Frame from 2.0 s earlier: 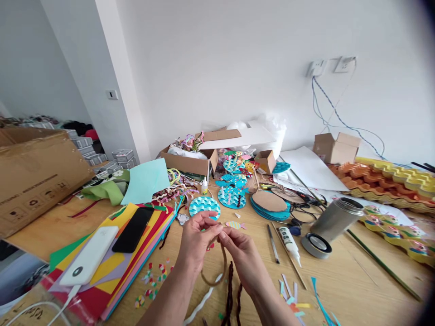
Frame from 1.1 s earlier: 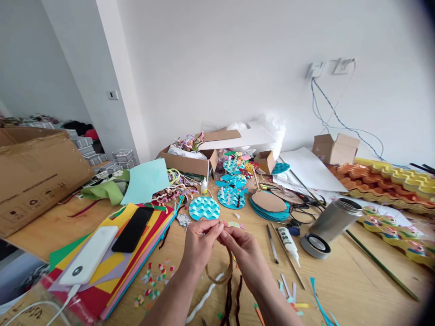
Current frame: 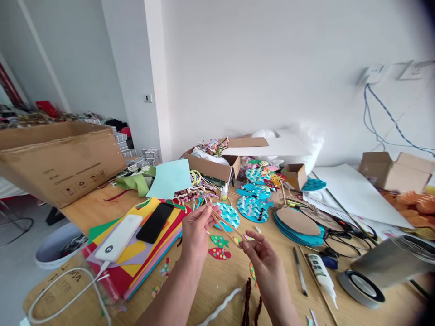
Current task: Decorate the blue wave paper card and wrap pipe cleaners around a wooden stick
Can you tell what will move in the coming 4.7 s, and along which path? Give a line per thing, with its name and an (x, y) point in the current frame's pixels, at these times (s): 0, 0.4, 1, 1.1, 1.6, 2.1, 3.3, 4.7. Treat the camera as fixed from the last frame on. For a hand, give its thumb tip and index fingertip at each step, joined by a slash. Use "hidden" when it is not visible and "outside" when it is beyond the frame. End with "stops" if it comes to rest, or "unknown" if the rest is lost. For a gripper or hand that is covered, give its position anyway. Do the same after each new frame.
tan pipe cleaner: (228, 228) (223, 230) (213, 237) (213, 240) (208, 251) (210, 266) (221, 279) hidden
left hand: (212, 207)/(213, 204) (208, 206)/(208, 202) (205, 204)/(204, 205) (206, 204)/(205, 206) (205, 205)/(207, 209) (208, 208)/(211, 215) (217, 220)/(221, 222) (254, 258)/(262, 259)
right hand: (243, 240)/(246, 233) (236, 244)/(235, 242) (223, 260)/(223, 263) (221, 262)/(222, 265) (212, 273)/(213, 277) (212, 281)/(213, 281) outside outside

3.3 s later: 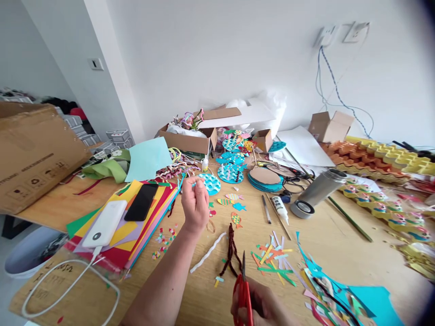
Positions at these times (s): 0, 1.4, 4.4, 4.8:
tan pipe cleaner: (210, 225) hidden (230, 221) (233, 214)
red-handled scissors: (244, 290) (237, 276) (279, 304) (279, 304)
left hand: (201, 183)/(204, 185) (234, 204)/(240, 203) (217, 181)/(218, 185) (229, 185)/(226, 189)
right hand: (229, 311)/(234, 309) (220, 258)/(225, 286) (267, 255)/(256, 263) (237, 229)/(233, 246)

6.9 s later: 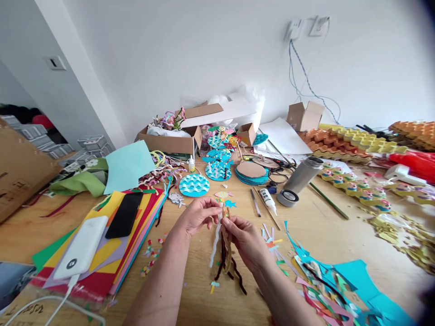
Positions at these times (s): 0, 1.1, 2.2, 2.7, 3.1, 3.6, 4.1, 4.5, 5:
tan pipe cleaner: (228, 244) (225, 255) (246, 254) (234, 265) (229, 261) stops
white wavy pipe cleaner: (215, 241) (213, 231) (210, 249) (208, 255) stops
dark brown wavy pipe cleaner: (159, 217) (159, 217) (159, 217) (159, 217) (159, 217) (163, 212) (182, 203) (204, 193) (209, 202)
left hand: (224, 210)/(221, 210) (214, 198)/(212, 201) (219, 215)/(213, 218) (218, 229)/(212, 231) (235, 222)/(231, 234) (240, 234)/(237, 234) (207, 196)/(211, 211) (196, 186)/(200, 188) (194, 184)/(194, 183)
right hand: (223, 219)/(224, 229) (216, 229)/(208, 237) (236, 228)/(233, 238) (228, 243)/(231, 246) unknown

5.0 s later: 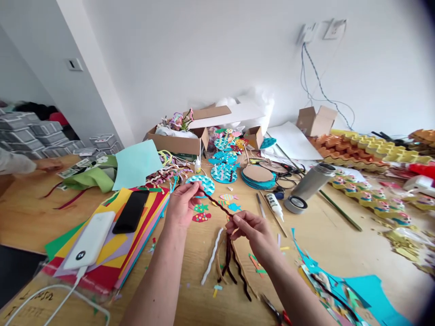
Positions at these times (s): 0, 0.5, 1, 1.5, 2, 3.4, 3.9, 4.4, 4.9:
dark brown wavy pipe cleaner: (216, 203) (215, 208) (217, 220) (221, 236) (221, 239) (217, 225) (240, 247) (224, 258) (228, 272)
dark brown wavy pipe cleaner: (228, 258) (228, 258) (229, 255) (230, 234) (227, 236) (222, 225) (245, 250) (231, 263) (232, 274)
left hand: (202, 184)/(201, 184) (204, 186)/(204, 187) (215, 195)/(214, 197) (227, 210)/(223, 216) (228, 212)/(229, 216) (217, 199)/(215, 201) (221, 200)/(220, 196) (206, 240)/(209, 238) (212, 253)/(219, 249)
right hand: (234, 216)/(231, 223) (231, 231)/(234, 241) (228, 242)/(232, 249) (228, 229)/(232, 238) (225, 227)/(231, 238) (225, 239)/(221, 246) (245, 271)/(252, 290) (235, 287)/(233, 299) (243, 265)/(238, 267)

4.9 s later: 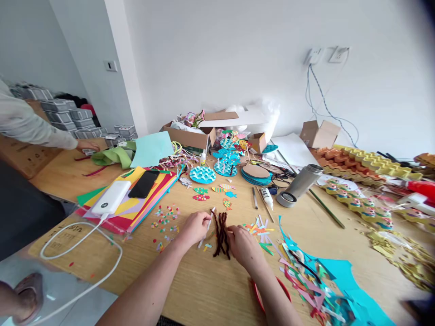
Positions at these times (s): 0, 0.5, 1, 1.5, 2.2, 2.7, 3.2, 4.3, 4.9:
right hand: (231, 232)/(227, 236) (240, 221)/(236, 216) (262, 219)/(261, 209) (265, 222)/(266, 211) (266, 221)/(265, 212) (259, 221)/(259, 214) (257, 224)/(255, 215) (256, 222)/(252, 215) (253, 222)/(251, 215)

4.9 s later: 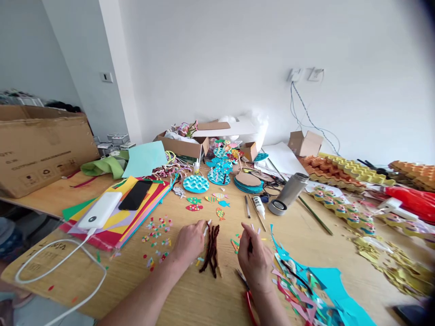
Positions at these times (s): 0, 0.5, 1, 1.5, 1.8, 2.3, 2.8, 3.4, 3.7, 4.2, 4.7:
white wavy pipe cleaner: (205, 233) (205, 233) (205, 233) (205, 233) (205, 233) (205, 233) (205, 233) (205, 233) (200, 242) (193, 237) (200, 221)
thin wooden stick: (257, 213) (257, 213) (257, 213) (257, 213) (257, 213) (257, 213) (254, 206) (195, 217) (185, 226) (184, 224) (182, 222)
left hand: (200, 231)/(205, 224) (200, 231)/(206, 225) (199, 231)/(205, 225) (200, 230)/(206, 225) (199, 229)/(206, 223) (198, 230)/(204, 225) (198, 231)/(204, 226) (200, 213)/(202, 213) (191, 208)/(195, 210) (190, 209)/(194, 211) (187, 207)/(191, 209)
right hand: (245, 232)/(242, 224) (244, 233)/(241, 225) (241, 234)/(239, 226) (242, 233)/(240, 225) (246, 234)/(244, 225) (271, 222)/(268, 223) (262, 221)/(260, 223) (215, 238)/(214, 246) (214, 220)/(210, 222) (207, 228)/(205, 231) (217, 220)/(210, 217)

